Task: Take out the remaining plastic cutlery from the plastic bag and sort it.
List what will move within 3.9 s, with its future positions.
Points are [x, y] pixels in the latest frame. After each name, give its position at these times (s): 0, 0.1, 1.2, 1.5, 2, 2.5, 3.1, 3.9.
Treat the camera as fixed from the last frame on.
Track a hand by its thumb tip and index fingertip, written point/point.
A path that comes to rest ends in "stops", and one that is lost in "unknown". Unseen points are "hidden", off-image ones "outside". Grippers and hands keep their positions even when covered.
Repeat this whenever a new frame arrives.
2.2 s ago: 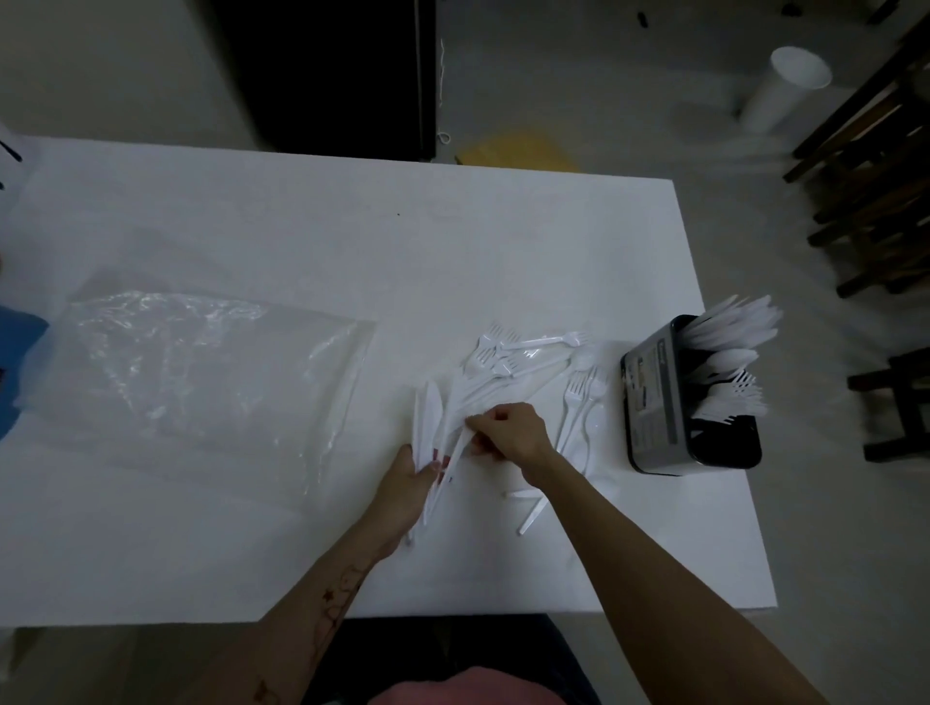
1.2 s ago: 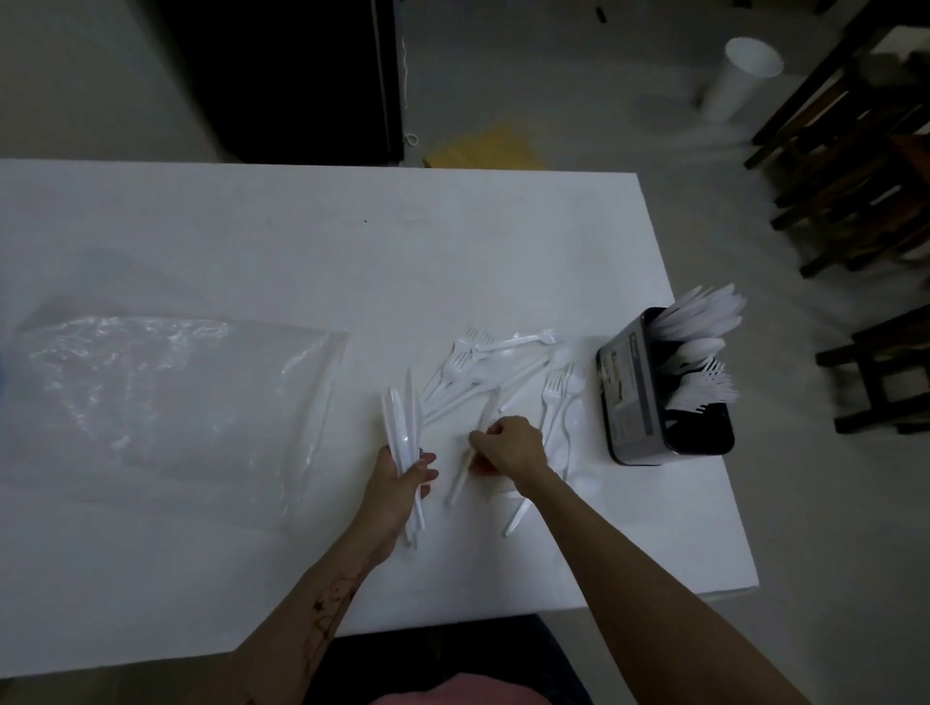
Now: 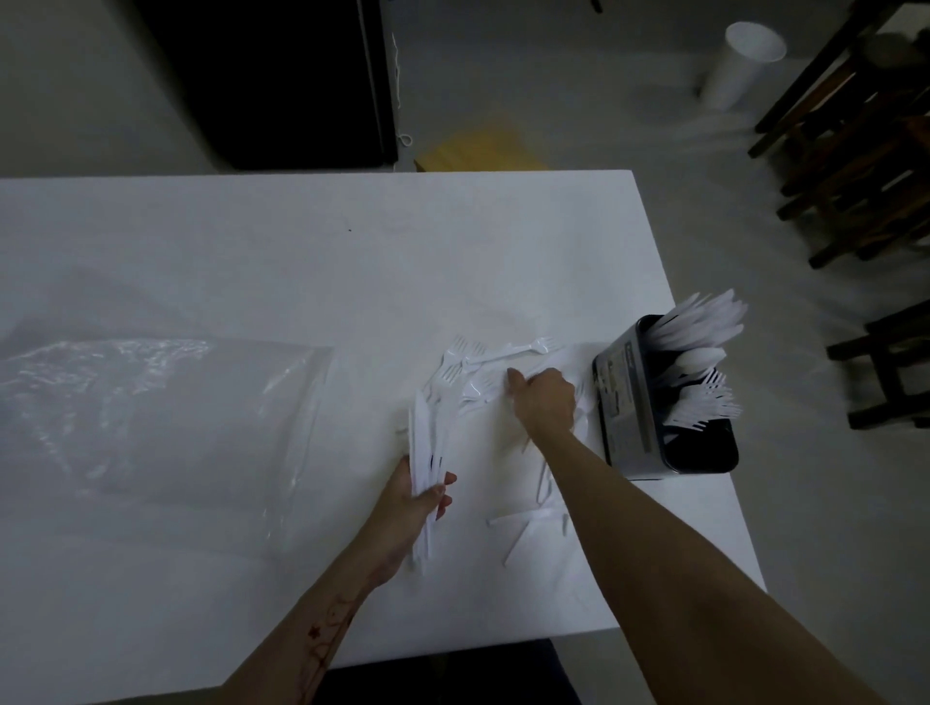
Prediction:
bunch of white plastic knives: [426, 468] [428, 469] [397, 475] [398, 473] [396, 469] [395, 455] [408, 466] [403, 467]
left hand: [440, 486]/[440, 459] [442, 482]/[441, 458] [415, 477]/[407, 459] [416, 473]/[409, 455] [423, 468]/[414, 456] [410, 459]/[410, 445] [427, 470]/[421, 461] [419, 474]/[415, 455]
right hand: [513, 370]/[523, 392] [520, 379]/[521, 400] [452, 389]/[459, 421] [465, 397]/[467, 417] [469, 393]/[482, 422] [468, 419]/[469, 440] [482, 383]/[484, 351] [495, 403]/[507, 413]

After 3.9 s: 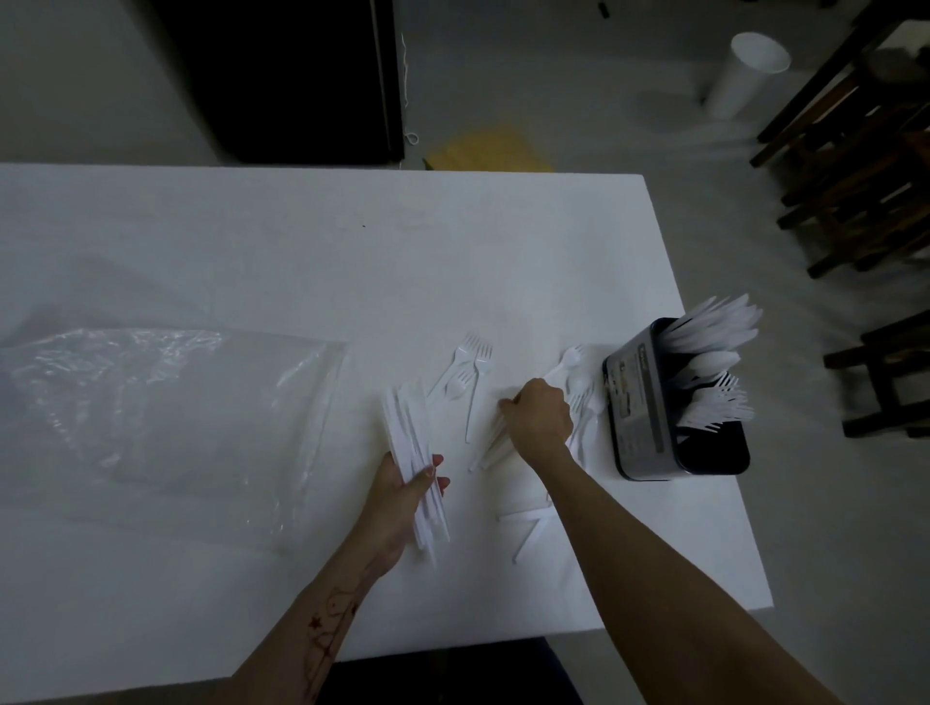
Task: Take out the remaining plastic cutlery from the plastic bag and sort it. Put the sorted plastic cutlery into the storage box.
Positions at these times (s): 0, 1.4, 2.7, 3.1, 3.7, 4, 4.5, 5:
bunch of white plastic knives: [416, 462] [520, 351] [636, 269] [698, 295] [702, 308] [704, 315] [707, 325] [707, 325]
left hand: [432, 470]/[427, 451] [555, 358]/[554, 347] [680, 282]/[648, 271] [695, 320]/[681, 312] [702, 354]/[668, 302] [668, 372]/[663, 320] [473, 431]/[465, 394] [426, 444]/[413, 440]
right hand: [507, 402]/[518, 411] [681, 345]/[686, 323] [724, 289]/[711, 304] [792, 259]/[751, 240] [703, 295]/[682, 271] [695, 302]/[681, 278] [553, 399]/[537, 367] [484, 425]/[489, 425]

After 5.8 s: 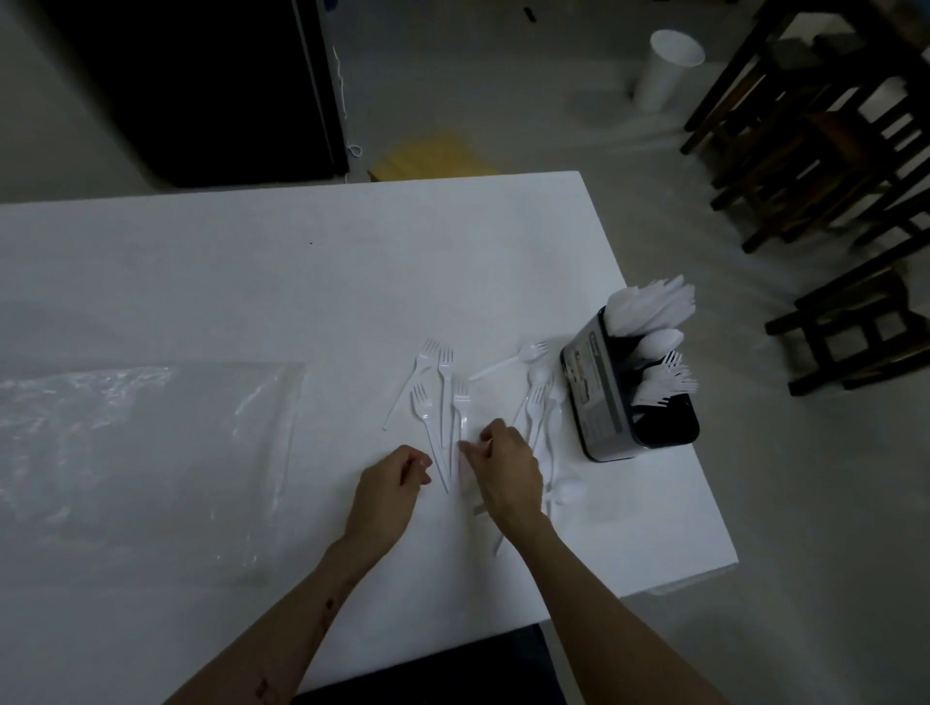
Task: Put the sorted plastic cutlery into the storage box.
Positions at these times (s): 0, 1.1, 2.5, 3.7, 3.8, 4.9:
bunch of white plastic spoons: hidden [446, 438] [436, 468] [450, 467] [452, 464] [642, 350]
left hand: [418, 459]/[429, 464] [456, 435]/[466, 429] [445, 442]/[465, 451] [461, 444]/[473, 458] [463, 443]/[473, 454] [653, 351]/[643, 341]
right hand: [468, 440]/[485, 442] [549, 460]/[560, 462] [481, 454]/[481, 450] [469, 479]/[467, 484] [463, 471]/[473, 479] [691, 331]/[681, 304]

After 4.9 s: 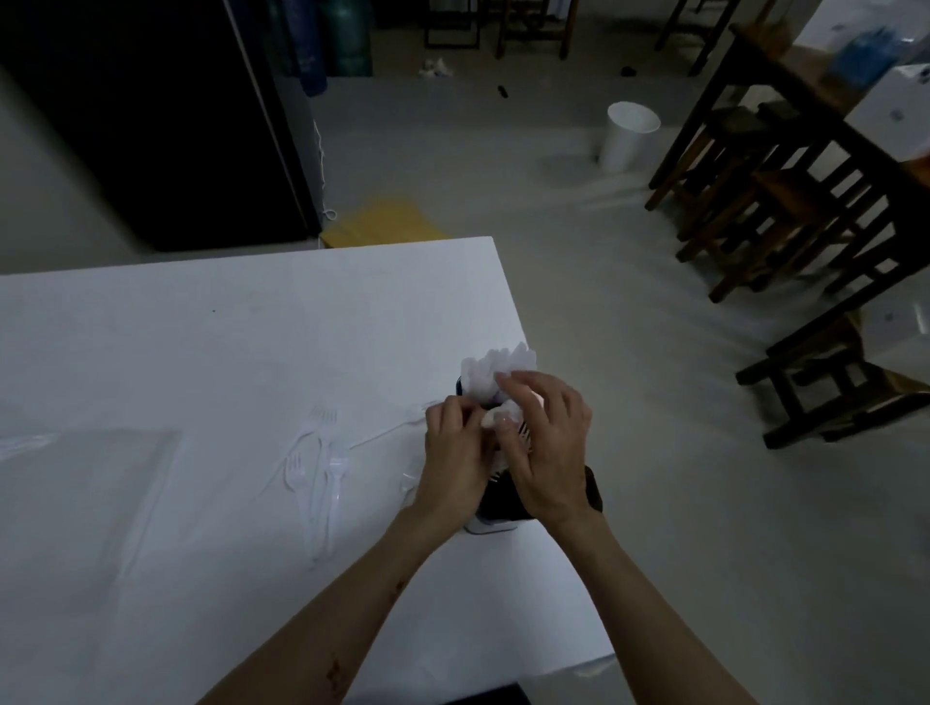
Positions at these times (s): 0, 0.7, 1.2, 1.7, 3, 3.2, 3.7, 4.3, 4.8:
bunch of white plastic forks: hidden hidden [383, 507] [355, 523] [290, 523] [279, 521] [276, 525] [272, 530] [263, 531]
left hand: [496, 421]/[493, 409] [314, 490]/[323, 475] [327, 492]/[338, 482] [351, 466]/[359, 480] [291, 495]/[306, 497] [278, 496]/[293, 491] [280, 493]/[294, 492] [270, 504]/[285, 500] [259, 494]/[288, 502]
right hand: [503, 405]/[502, 376] [378, 497]/[409, 483] [383, 506]/[394, 520] [354, 518]/[359, 528] [318, 503]/[331, 514] [384, 422]/[398, 440] [391, 422]/[392, 427] [330, 505]/[346, 507] [277, 533]/[286, 538]

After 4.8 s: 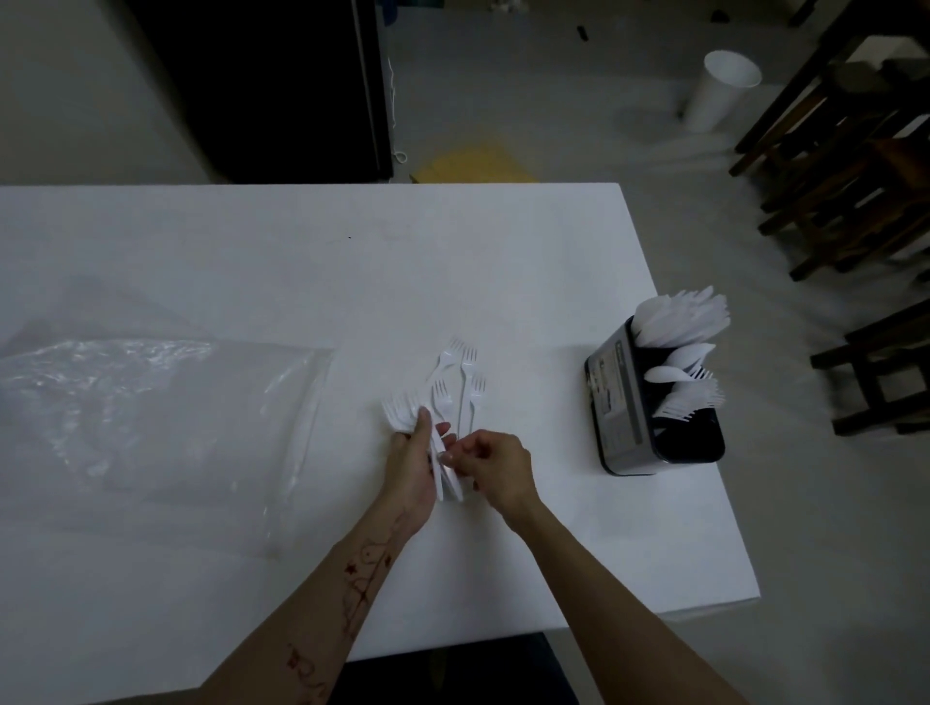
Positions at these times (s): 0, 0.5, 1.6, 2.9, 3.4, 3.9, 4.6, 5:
bunch of white plastic forks: [429, 448] [414, 458] [398, 439] [353, 442] [462, 429] [605, 358] [716, 379] [699, 405]
left hand: [426, 414]/[446, 425] [419, 431]/[430, 441] [412, 424]/[413, 424] [362, 427]/[376, 426] [475, 412]/[487, 413] [607, 343]/[614, 337] [718, 406]/[686, 369] [636, 412]/[623, 360]
right hand: [443, 451]/[450, 456] [486, 429]/[495, 431] [439, 444]/[452, 452] [396, 434]/[395, 433] [541, 420]/[551, 421] [701, 382]/[704, 382] [728, 391]/[748, 337] [682, 431]/[732, 367]

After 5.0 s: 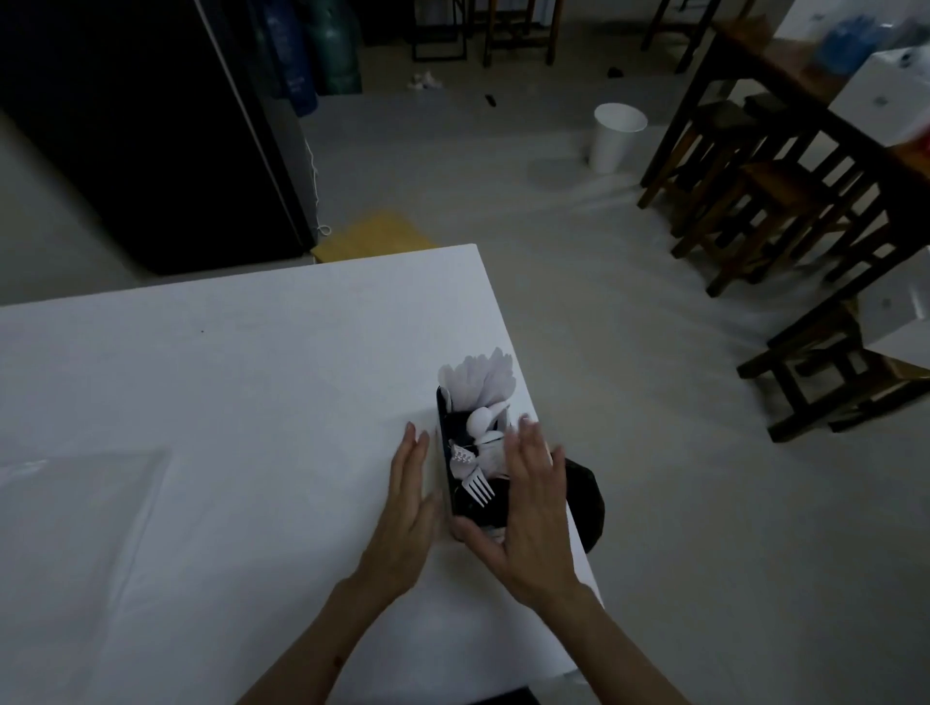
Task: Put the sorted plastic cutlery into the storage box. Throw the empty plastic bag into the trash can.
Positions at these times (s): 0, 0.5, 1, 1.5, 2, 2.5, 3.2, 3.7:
clear plastic bag: [65, 570] [65, 570] [65, 570] [65, 570] [24, 546] [154, 518] [135, 508] [481, 440]
black and grey cutlery storage box: [477, 468] [461, 450] [310, 334] [309, 341] stops
bunch of white plastic knives: [477, 381] [442, 366] [241, 297] stops
bunch of white plastic spoons: [481, 422] [456, 404] [279, 295] stops
bunch of white plastic forks: [477, 472] [464, 450] [320, 299] stops
left hand: [437, 482]/[423, 430] [382, 360]/[435, 370] [195, 321]/[248, 310] [189, 371]/[208, 376] outside [25, 609]/[34, 566] outside [391, 488]/[422, 451]
right hand: [457, 503]/[510, 428] [444, 513]/[490, 449] [346, 342]/[340, 289] [362, 373]/[383, 335] [57, 594]/[104, 587] [106, 510]/[129, 483] [63, 531]/[153, 484] [473, 452]/[494, 433]

